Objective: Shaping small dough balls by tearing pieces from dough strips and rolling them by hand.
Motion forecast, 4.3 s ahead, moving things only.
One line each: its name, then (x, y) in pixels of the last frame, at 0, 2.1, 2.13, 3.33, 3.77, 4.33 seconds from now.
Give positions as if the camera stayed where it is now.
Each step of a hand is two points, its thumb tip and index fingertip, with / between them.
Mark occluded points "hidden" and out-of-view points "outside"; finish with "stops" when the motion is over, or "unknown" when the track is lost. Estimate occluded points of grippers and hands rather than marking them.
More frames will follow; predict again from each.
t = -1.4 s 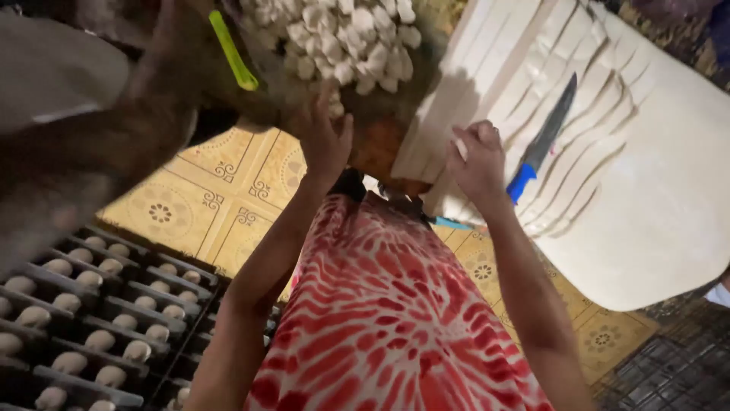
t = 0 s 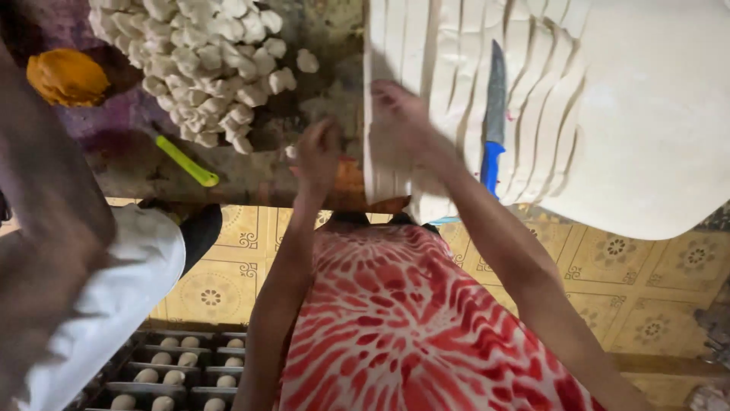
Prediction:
long white dough strip: (445, 97) (353, 222) (352, 221) (430, 188) (389, 224) (416, 187)
left hand: (334, 125)/(335, 121) (300, 250)/(290, 237) (301, 249)/(290, 236) (406, 230)/(400, 212) (316, 238)/(308, 229) (301, 244)/(295, 232)
right hand: (381, 86)/(372, 68) (354, 267)/(346, 267) (365, 262)/(351, 265) (403, 235)/(411, 213) (386, 245)/(389, 238) (469, 209)/(474, 202)

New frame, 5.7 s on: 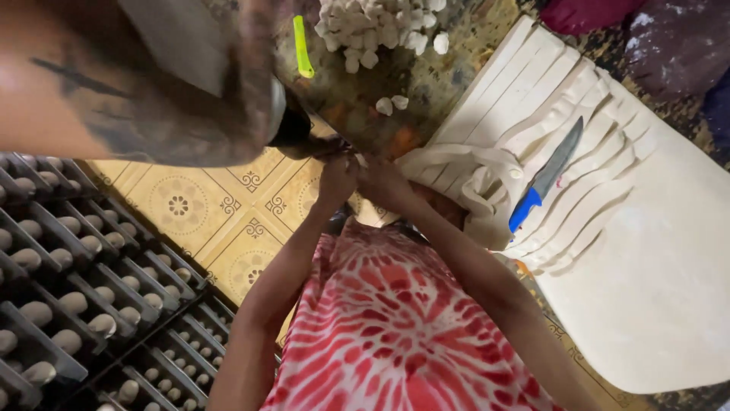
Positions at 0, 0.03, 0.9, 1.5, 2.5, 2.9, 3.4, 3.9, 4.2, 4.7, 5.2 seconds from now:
long white dough strip: (468, 156) (468, 154) (464, 150) (464, 154) (470, 161) (468, 166) (469, 173) (474, 167) (471, 170) (472, 172) (472, 182)
left hand: (354, 157)/(356, 170) (355, 156)/(356, 170) (363, 149)/(355, 167) (365, 161)/(367, 148) (374, 141)/(364, 163) (375, 130)/(363, 101) (370, 132)/(366, 158) (383, 154)/(379, 167) (384, 137)/(377, 157) (382, 158)/(385, 166) (387, 117)/(375, 108)
right hand: (356, 187)/(351, 165) (353, 189)/(352, 163) (354, 179)/(358, 169) (364, 176)/(367, 145) (365, 175)/(373, 162) (371, 152)/(382, 125) (366, 179)/(375, 172) (381, 179)/(389, 159) (381, 183)/(392, 181) (386, 188)/(391, 153) (377, 175)/(392, 161)

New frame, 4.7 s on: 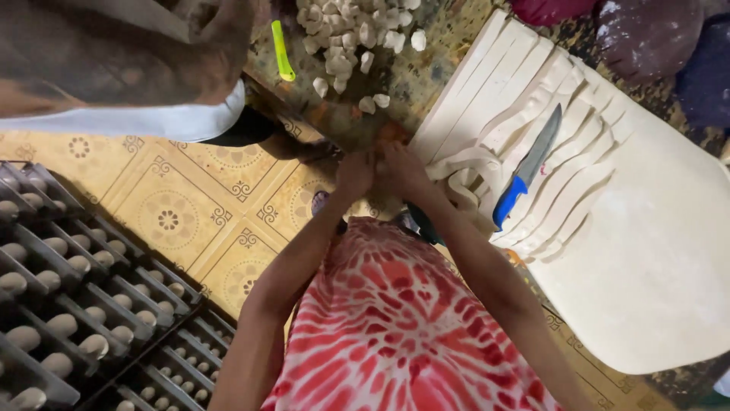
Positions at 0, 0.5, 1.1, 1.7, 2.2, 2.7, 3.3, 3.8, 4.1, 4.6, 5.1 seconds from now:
long white dough strip: (460, 162) (459, 170) (458, 164) (454, 170) (454, 174) (448, 170) (456, 178) (454, 189) (470, 198) (463, 196) (457, 181)
left hand: (370, 153)/(373, 161) (371, 110)/(359, 103) (371, 130)/(365, 155) (378, 136)/(370, 164) (383, 140)/(383, 133) (365, 119)/(358, 136) (374, 130)/(370, 159) (401, 164)/(404, 156) (399, 142)/(383, 160) (392, 155)/(397, 144) (374, 101)/(362, 101)
right hand: (375, 183)/(378, 148) (364, 169)/(379, 155) (378, 181)/(385, 177) (378, 168)/(382, 157) (371, 172)/(375, 150) (367, 179)/(377, 177) (374, 168)/(385, 158) (392, 167)/(390, 140) (401, 167)/(407, 174) (403, 160)/(405, 141) (383, 162)/(379, 158)

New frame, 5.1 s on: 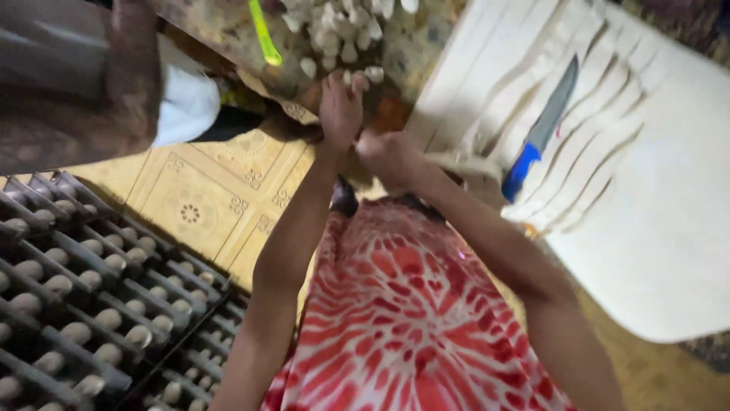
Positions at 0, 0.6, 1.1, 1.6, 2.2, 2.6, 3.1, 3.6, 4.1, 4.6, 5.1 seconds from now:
long white dough strip: (454, 163) (456, 174) (451, 169) (429, 167) (430, 167) (451, 174) (409, 132) (404, 153) (399, 156) (375, 170) (397, 147)
left hand: (359, 86)/(347, 87) (359, 104)/(356, 128) (377, 127)/(372, 149) (378, 126)/(364, 106) (360, 81)/(348, 77) (385, 126)/(387, 135) (378, 95)/(360, 72) (384, 115)/(375, 137) (401, 144)/(393, 139) (374, 101)/(366, 112) (394, 128)/(390, 136)
right hand: (374, 151)/(369, 147) (366, 163)/(372, 160) (377, 164)/(380, 139) (372, 118)/(380, 119) (358, 147)/(373, 146) (385, 165)/(394, 136) (383, 133)/(398, 123) (380, 163)/(391, 157) (402, 161)/(390, 131) (367, 171)/(370, 162) (386, 164)/(391, 144)

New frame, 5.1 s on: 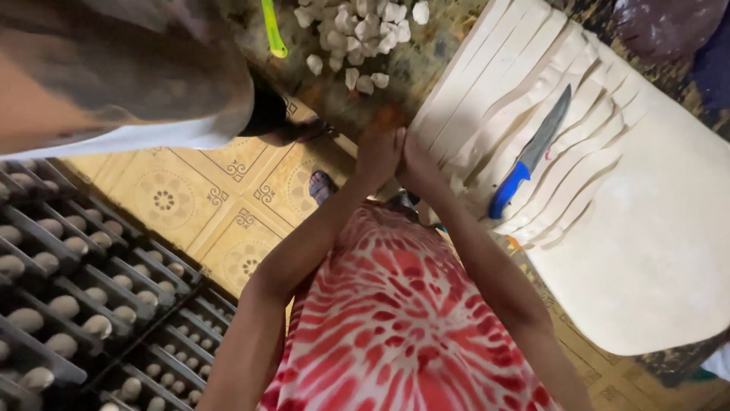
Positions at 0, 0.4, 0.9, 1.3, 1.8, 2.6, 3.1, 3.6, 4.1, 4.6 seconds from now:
long white dough strip: (511, 110) (511, 110) (479, 172) (484, 165) (437, 160) (482, 176) (449, 147) (465, 163) (445, 170) (455, 166)
left hand: (403, 131)/(397, 139) (385, 90)/(374, 87) (406, 168)/(413, 139) (426, 183)/(432, 182) (360, 194)/(364, 185) (378, 198)/(390, 167) (361, 143)/(368, 131) (368, 138)/(368, 149) (368, 133)/(359, 156) (367, 158)/(375, 134)
right hand: (389, 166)/(396, 148) (391, 169)/(398, 160) (480, 169)/(471, 164) (450, 185)/(445, 175) (434, 184)/(429, 165) (385, 203)/(371, 181) (423, 163)/(429, 145) (375, 177)/(382, 154) (370, 175)/(376, 163) (370, 159)/(371, 141)

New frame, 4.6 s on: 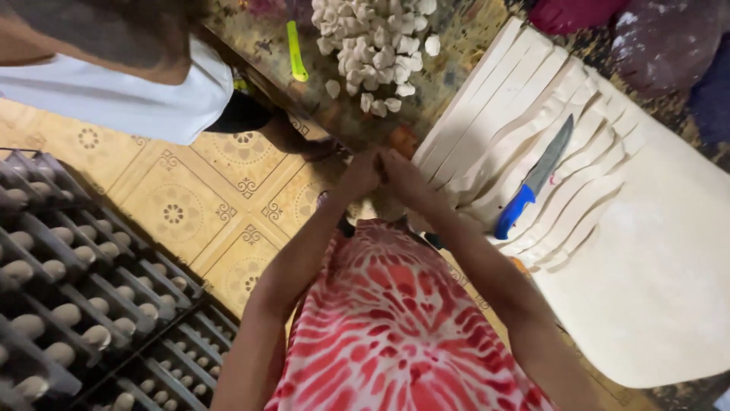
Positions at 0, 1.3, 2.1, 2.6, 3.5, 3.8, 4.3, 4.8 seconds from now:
long white dough strip: (463, 179) (459, 180) (464, 178) (465, 177) (464, 179) (466, 180) (479, 187) (467, 192)
left hand: (378, 173)/(387, 151) (380, 137)/(372, 158) (391, 140)/(381, 159) (393, 162)/(396, 169) (394, 140)/(388, 116) (401, 178)/(403, 171) (409, 178)/(409, 184) (364, 176)/(356, 175)
right hand: (381, 174)/(382, 157) (372, 199)/(376, 185) (384, 185)/(386, 181) (386, 185)/(389, 162) (406, 144)/(411, 131) (413, 198)/(414, 174) (425, 221)/(424, 208) (428, 224)/(432, 211)

